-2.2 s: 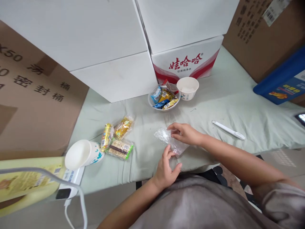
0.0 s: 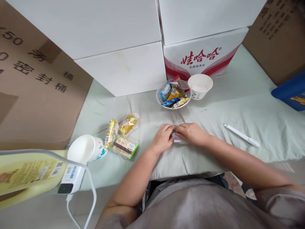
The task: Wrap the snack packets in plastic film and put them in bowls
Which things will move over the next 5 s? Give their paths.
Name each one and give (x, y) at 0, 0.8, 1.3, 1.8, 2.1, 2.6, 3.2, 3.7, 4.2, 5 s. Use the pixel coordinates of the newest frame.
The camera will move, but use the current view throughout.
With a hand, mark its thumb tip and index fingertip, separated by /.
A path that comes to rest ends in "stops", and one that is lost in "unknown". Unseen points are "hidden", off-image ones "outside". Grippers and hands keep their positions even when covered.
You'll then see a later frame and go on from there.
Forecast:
small clear plastic film: (177, 137) (177, 136) (181, 134) (185, 111) hidden hidden hidden hidden hidden hidden
clear plastic film sheet: (129, 124) (129, 124) (129, 124) (129, 124) (129, 124) (129, 124) (148, 116) (180, 134) (182, 134) (183, 137)
yellow snack pouch: (128, 125) (128, 125) (128, 125) (128, 125) (128, 125) (128, 125) (148, 118) (179, 134) (181, 135) (182, 138)
white utility knife: (242, 135) (242, 135) (242, 135) (242, 135) (242, 135) (242, 135) (239, 133) (213, 129) (210, 136) (236, 138)
left hand: (173, 136)/(178, 128) (173, 142)/(176, 137) (177, 139)/(178, 140) (166, 129)/(168, 130) (167, 128)/(168, 129) (165, 126)/(166, 126) (149, 121)/(147, 114) (170, 131)/(172, 126) (174, 133)/(171, 131) (173, 135)/(172, 135)
right hand: (177, 134)/(176, 133) (178, 130)/(179, 131) (183, 125)/(181, 124) (189, 113)/(186, 114) (196, 84)/(196, 84) (194, 88)/(195, 88) (227, 136)/(225, 131) (211, 132)/(205, 126) (210, 135)/(202, 132) (211, 127)/(208, 127)

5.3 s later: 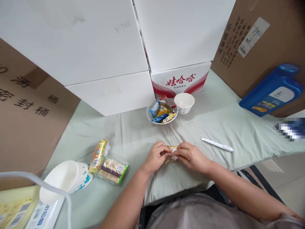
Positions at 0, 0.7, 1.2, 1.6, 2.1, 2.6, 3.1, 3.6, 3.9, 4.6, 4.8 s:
clear plastic film sheet: (172, 153) (182, 147) (168, 149) (167, 146) (166, 155) (174, 166) (177, 164) (179, 160) (172, 166) (179, 162) (180, 160)
yellow snack pouch: (172, 153) (176, 148) (174, 149) (168, 149) (167, 151) (188, 175) (208, 124) (157, 116) (159, 113) stops
left hand: (171, 152)/(170, 154) (174, 161)/(171, 154) (156, 138)/(153, 142) (146, 137)/(141, 137) (161, 144)/(166, 141) (168, 149)/(169, 142) (169, 155)/(170, 139) (169, 155)/(171, 143) (168, 155)/(170, 141) (173, 157)/(171, 140) (172, 159)/(169, 140)
right hand: (179, 156)/(174, 152) (186, 165)/(179, 165) (182, 146)/(180, 139) (191, 138)/(196, 130) (173, 154)/(167, 141) (199, 173)/(196, 175) (210, 132)/(214, 122) (165, 113)/(154, 110) (168, 152)/(163, 148) (178, 145)/(178, 134) (184, 134)/(188, 124)

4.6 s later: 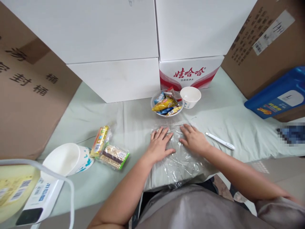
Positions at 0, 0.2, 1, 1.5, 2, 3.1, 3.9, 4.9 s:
clear plastic film sheet: (180, 155) (181, 153) (181, 150) (179, 145) (179, 136) (170, 136) (176, 135) (179, 135)
left hand: (174, 149)/(173, 133) (172, 151)/(171, 132) (171, 145)/(171, 135) (177, 185)/(179, 176) (179, 167)/(178, 169) (149, 134)/(149, 133) (174, 149)/(173, 132) (158, 146)/(161, 147)
right hand: (180, 138)/(181, 128) (187, 129)/(191, 119) (205, 174)/(200, 159) (204, 157)/(201, 157) (202, 140)/(205, 142) (188, 126)/(188, 123) (192, 126)/(190, 121) (204, 143)/(200, 142)

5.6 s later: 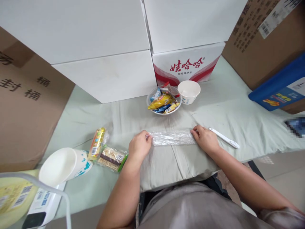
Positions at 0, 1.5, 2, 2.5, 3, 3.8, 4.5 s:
clear plastic film sheet: (172, 137) (178, 158) (172, 146) (169, 139) (170, 140) (168, 132) (172, 130)
left hand: (150, 136)/(149, 137) (167, 140)/(169, 133) (166, 140)/(168, 130) (160, 135)/(162, 129) (168, 140)/(169, 137) (166, 138)/(161, 136) (173, 145)/(170, 139)
right hand: (193, 130)/(194, 130) (192, 185)/(184, 186) (172, 143)/(167, 142) (166, 131)/(166, 131) (170, 126)/(171, 124) (171, 122)/(173, 123) (174, 119)/(177, 120)

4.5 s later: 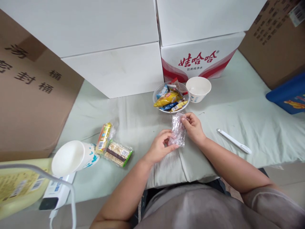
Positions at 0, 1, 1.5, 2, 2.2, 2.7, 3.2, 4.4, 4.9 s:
clear plastic film sheet: (178, 130) (176, 130) (175, 131) (177, 130) (172, 134) (171, 139) (169, 132) (177, 123) (177, 123)
long yellow snack bar packet: (104, 138) (104, 138) (104, 138) (104, 138) (104, 138) (104, 138) (104, 138) (104, 138) (107, 131)
clear plastic film wrap: (106, 137) (106, 137) (106, 137) (106, 137) (106, 137) (106, 137) (106, 137) (106, 137) (110, 130)
left hand: (178, 145)/(175, 138) (177, 144)/(180, 140) (171, 139)/(167, 127) (173, 136)/(168, 130) (171, 134)/(168, 133) (164, 134)/(165, 133) (170, 136)/(164, 126) (173, 140)/(174, 136) (113, 134)/(105, 128)
right hand: (181, 118)/(183, 119) (179, 119)/(181, 121) (180, 120)/(181, 120) (181, 117)/(183, 118) (177, 123)/(176, 119) (175, 132)/(172, 132) (172, 133)/(170, 125) (179, 136)/(177, 136) (180, 136)/(177, 136)

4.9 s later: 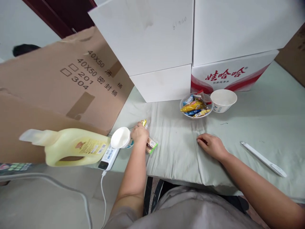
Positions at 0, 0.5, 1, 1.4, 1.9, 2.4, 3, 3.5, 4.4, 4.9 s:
long yellow snack bar packet: (143, 125) (194, 130) (197, 135) (204, 137) (202, 135) (200, 135) (203, 136) (206, 137) (206, 140) (198, 134)
clear plastic film wrap: (145, 125) (195, 133) (196, 135) (203, 137) (203, 135) (201, 133) (204, 136) (206, 135) (208, 139) (201, 141)
green-edged cracker packet: (151, 146) (151, 146) (151, 146) (151, 146) (151, 146) (151, 146) (168, 156) (157, 145) stops
left hand: (146, 128)/(142, 123) (192, 134)/(193, 129) (194, 136)/(195, 127) (190, 138)/(197, 133) (196, 146)/(204, 140) (194, 140)/(197, 141) (176, 152)/(178, 146) (191, 136)/(197, 135) (197, 142)/(195, 145) (195, 145)/(195, 124)
right hand: (199, 140)/(197, 140) (199, 140)/(197, 140) (202, 138)/(198, 130) (214, 140)/(211, 132) (245, 147)/(245, 142) (208, 141)/(205, 138) (227, 145)/(223, 143) (219, 140)/(214, 138) (220, 136)/(219, 136) (198, 142)/(200, 124)

